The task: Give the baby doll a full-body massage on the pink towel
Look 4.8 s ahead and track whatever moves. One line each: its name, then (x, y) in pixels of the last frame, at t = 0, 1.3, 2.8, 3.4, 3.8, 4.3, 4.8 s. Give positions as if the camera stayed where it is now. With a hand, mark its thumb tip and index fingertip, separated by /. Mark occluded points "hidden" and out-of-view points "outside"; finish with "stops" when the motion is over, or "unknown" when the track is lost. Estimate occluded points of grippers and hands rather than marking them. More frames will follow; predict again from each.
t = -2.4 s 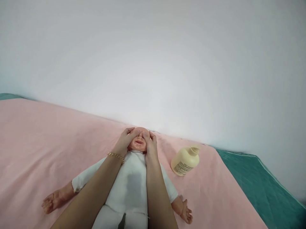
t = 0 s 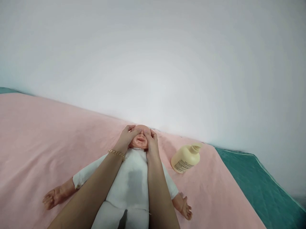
left hand: (142, 128)/(137, 126) (142, 129)/(137, 126) (140, 126)/(137, 126) (136, 125)/(137, 126) (141, 129)/(136, 126) (136, 125)/(136, 126) (140, 126)/(137, 126)

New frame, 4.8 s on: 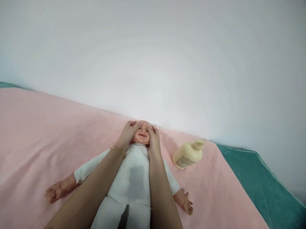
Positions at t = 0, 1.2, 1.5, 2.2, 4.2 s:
left hand: (141, 122)/(138, 122) (139, 121)/(140, 123) (140, 136)/(137, 128) (141, 138)/(135, 125) (133, 131)/(133, 124)
right hand: (149, 125)/(150, 125) (152, 127)/(150, 124) (150, 134)/(152, 129) (143, 139)/(155, 131) (153, 134)/(153, 130)

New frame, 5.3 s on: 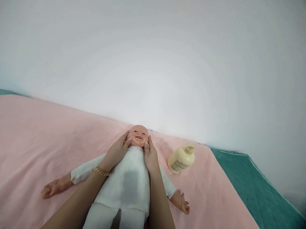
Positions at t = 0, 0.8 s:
left hand: (131, 137)/(129, 129) (136, 142)/(132, 131)
right hand: (146, 140)/(149, 134) (139, 142)/(150, 135)

